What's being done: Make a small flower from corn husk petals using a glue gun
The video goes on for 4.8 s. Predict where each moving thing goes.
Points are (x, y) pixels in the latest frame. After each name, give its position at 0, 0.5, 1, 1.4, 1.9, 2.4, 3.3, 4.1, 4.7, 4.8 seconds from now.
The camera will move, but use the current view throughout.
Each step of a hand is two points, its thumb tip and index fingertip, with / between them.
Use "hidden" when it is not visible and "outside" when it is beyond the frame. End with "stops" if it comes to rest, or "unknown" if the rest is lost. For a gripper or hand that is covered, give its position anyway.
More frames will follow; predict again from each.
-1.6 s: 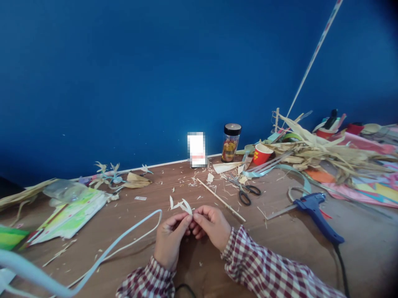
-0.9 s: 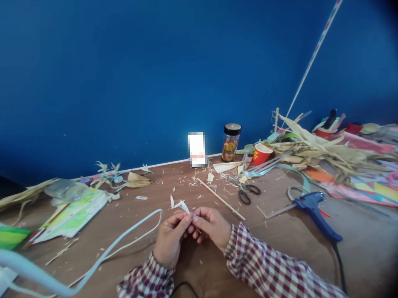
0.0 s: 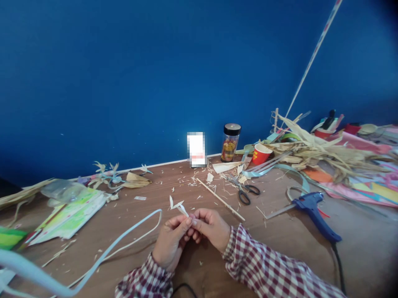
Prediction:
small corn husk flower: (185, 213) (185, 212) (184, 211) (184, 214) (185, 213) (186, 213) (175, 208) (185, 211) (193, 213) (194, 213)
left hand: (192, 218)/(193, 222) (191, 218)/(193, 219) (190, 217)/(192, 224) (192, 220)/(190, 229) (192, 221)/(191, 225) (192, 221)/(191, 226) (182, 211)/(181, 216) (191, 217)/(191, 220) (196, 221)/(195, 221) (196, 222)/(195, 223)
right hand: (191, 219)/(192, 225) (190, 219)/(190, 223) (191, 217)/(189, 225) (191, 220)/(189, 229) (191, 219)/(191, 227) (192, 220)/(193, 228) (195, 222)/(199, 229) (218, 192)/(218, 197) (196, 211)/(196, 216) (196, 212)/(196, 217)

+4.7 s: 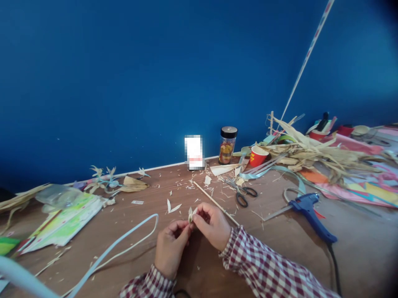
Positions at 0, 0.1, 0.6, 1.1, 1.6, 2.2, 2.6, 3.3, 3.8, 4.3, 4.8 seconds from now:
small corn husk flower: (190, 217) (191, 217) (194, 219) (189, 218) (195, 215) (193, 216) (187, 212) (189, 215) (188, 215) (183, 212) (188, 214)
right hand: (193, 215)/(194, 220) (193, 216)/(194, 220) (195, 214)/(194, 220) (193, 216)/(194, 223) (196, 211)/(199, 218) (195, 211)/(198, 219) (196, 214)/(194, 217) (194, 220)/(193, 224) (197, 210)/(197, 217) (200, 206)/(198, 210) (205, 201)/(204, 202)

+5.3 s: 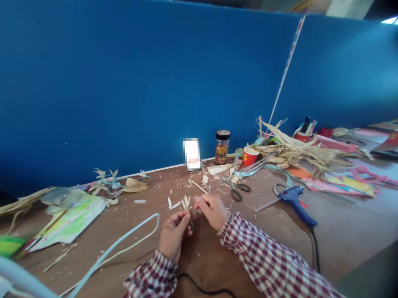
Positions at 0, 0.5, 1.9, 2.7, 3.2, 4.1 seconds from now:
small corn husk flower: (187, 205) (188, 205) (179, 202) (180, 202) (182, 201) (178, 202)
right hand: (197, 200)/(194, 206) (192, 204)/(191, 209) (188, 215)/(190, 222) (188, 216)/(190, 220) (188, 216)/(190, 221) (231, 205)/(222, 203)

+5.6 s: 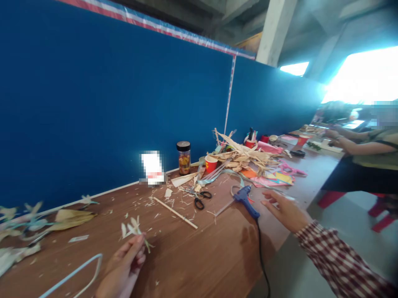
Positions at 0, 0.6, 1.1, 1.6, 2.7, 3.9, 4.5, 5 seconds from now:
small corn husk flower: (136, 228) (143, 228) (144, 227) (143, 227) (143, 227) (130, 223) stops
blue hot glue gun: (244, 198) (248, 194) (256, 175) (253, 179) hidden (169, 216) (165, 223) (165, 225)
left hand: (145, 239)/(146, 234) (149, 238)/(151, 239) (150, 240)/(151, 239) (151, 240)/(150, 237) (150, 241)/(150, 237) (135, 233)/(134, 232) stops
right hand: (263, 200)/(262, 194) (249, 203)/(251, 196) (260, 183)/(260, 176) (252, 187)/(253, 193) unknown

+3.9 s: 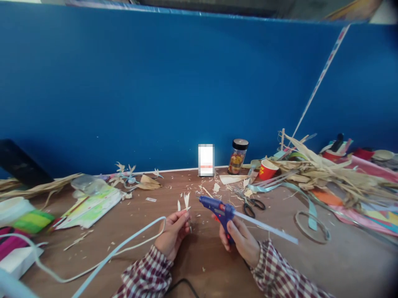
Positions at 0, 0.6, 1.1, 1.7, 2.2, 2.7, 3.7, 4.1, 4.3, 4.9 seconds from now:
blue hot glue gun: (221, 211) (217, 216) stops
right hand: (226, 221)/(215, 219) (223, 226)/(218, 241) (224, 226)/(221, 245) (223, 227)/(214, 236) (224, 226)/(213, 228) (223, 226)/(213, 229) (223, 227)/(215, 234) stops

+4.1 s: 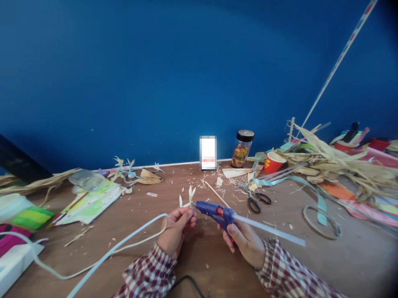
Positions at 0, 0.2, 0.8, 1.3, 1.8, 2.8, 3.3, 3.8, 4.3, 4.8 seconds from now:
small corn husk flower: (191, 197) (192, 197) (192, 197) (192, 198) (192, 198) (193, 197) (186, 195) (170, 189) (165, 189) (186, 197)
blue hot glue gun: (220, 214) (220, 213) (220, 214) (220, 214) (220, 213) (223, 213) (329, 213) (329, 225) stops
loose corn husk petal: (185, 205) (185, 205) (185, 205) (185, 205) (185, 205) (185, 205) (185, 205) (185, 205) (185, 208) (197, 217)
left hand: (194, 210)/(194, 211) (195, 212)/(195, 212) (196, 211)/(196, 212) (196, 211)/(196, 212) (196, 211)/(195, 211) (196, 212)/(195, 210) (193, 213)/(190, 206) (175, 203)/(174, 200) (171, 202)/(170, 200) (190, 211)/(190, 208)
right hand: (227, 223)/(219, 231) (228, 222)/(220, 229) (228, 223)/(221, 231) (228, 222)/(221, 232) (228, 223)/(221, 231) (227, 225)/(224, 206) (335, 228)/(330, 217) (323, 274)/(307, 262) (187, 209)/(189, 207) (205, 218)/(203, 217)

